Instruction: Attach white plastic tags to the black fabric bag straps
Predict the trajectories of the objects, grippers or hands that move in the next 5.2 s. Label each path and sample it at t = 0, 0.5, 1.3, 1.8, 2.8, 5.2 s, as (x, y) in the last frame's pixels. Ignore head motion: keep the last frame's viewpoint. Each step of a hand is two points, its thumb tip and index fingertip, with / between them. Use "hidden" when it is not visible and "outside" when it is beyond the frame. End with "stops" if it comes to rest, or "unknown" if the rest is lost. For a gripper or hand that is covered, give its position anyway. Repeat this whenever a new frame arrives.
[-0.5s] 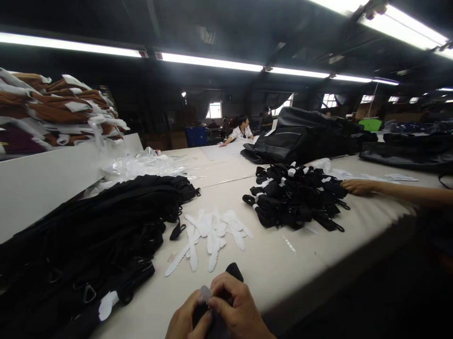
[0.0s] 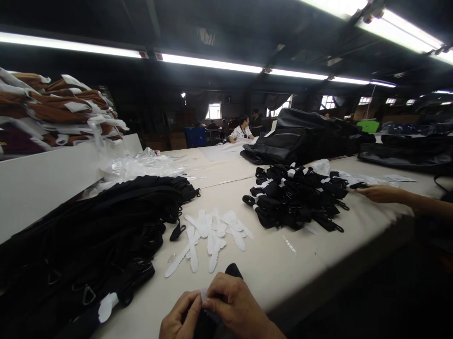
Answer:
black fabric bag strap: (212, 311) (213, 314) (216, 310) (207, 322) (204, 317) (288, 183)
white serrated plastic tag: (204, 296) (204, 295) (207, 292) (200, 295) (198, 303) (287, 180)
right hand: (205, 303)/(206, 308) (210, 299)/(209, 304) (209, 293)/(211, 294) (208, 290)/(203, 295) (211, 297)/(206, 318) (275, 234)/(268, 230)

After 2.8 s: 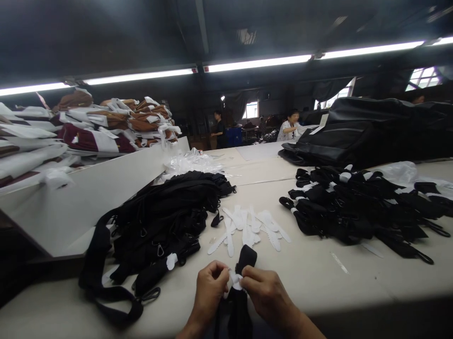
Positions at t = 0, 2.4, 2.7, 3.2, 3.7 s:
black fabric bag strap: (239, 294) (343, 189) stops
white serrated plastic tag: (235, 281) (340, 185) stops
black fabric bag strap: hidden hidden (168, 181) (132, 133) (242, 318)
left hand: (232, 268)/(230, 276) (199, 189)/(198, 182) (170, 175)/(167, 173) (97, 88)/(110, 83) (194, 336)/outside
right hand: (246, 279)/(241, 295) (317, 241)/(309, 236) (316, 241)/(309, 237) (287, 242)/(286, 228) unknown

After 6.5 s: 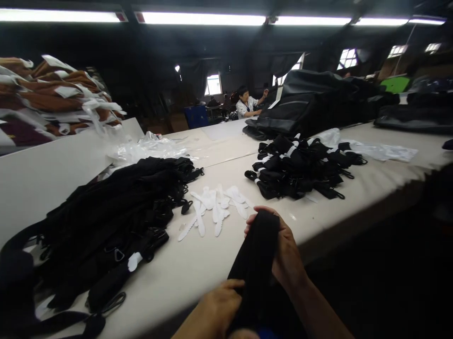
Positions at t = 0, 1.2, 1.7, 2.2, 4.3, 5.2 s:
black fabric bag strap: (255, 264) (198, 201) (197, 198) (197, 198) outside outside
white serrated plastic tag: hidden (232, 200) (233, 197) (246, 179) hidden outside
left hand: (256, 338)/(258, 334) (203, 202)/(203, 195) (198, 198)/(200, 194) (198, 198)/(199, 195) (237, 317)/(239, 304) (226, 321)/(232, 326)
right hand: (261, 220)/(259, 209) (239, 207)/(233, 205) (231, 195)/(232, 196) (246, 176)/(242, 174) outside (228, 329)/(228, 337)

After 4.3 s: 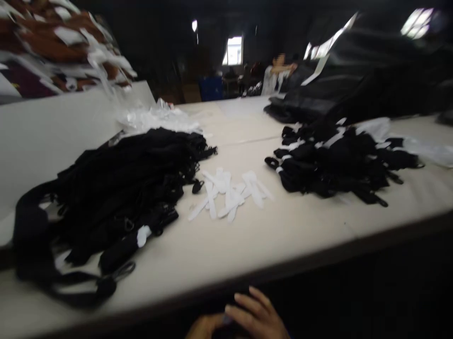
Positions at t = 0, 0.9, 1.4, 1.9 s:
black fabric bag strap: (228, 331) outside outside outside
left hand: (247, 308)/(248, 292) (232, 303)/(237, 307) (232, 315)/(236, 318) (231, 317)/(234, 322)
right hand: (239, 330)/(233, 332) (232, 311)/(231, 316) (234, 317)/(236, 321) (237, 315)/(238, 322)

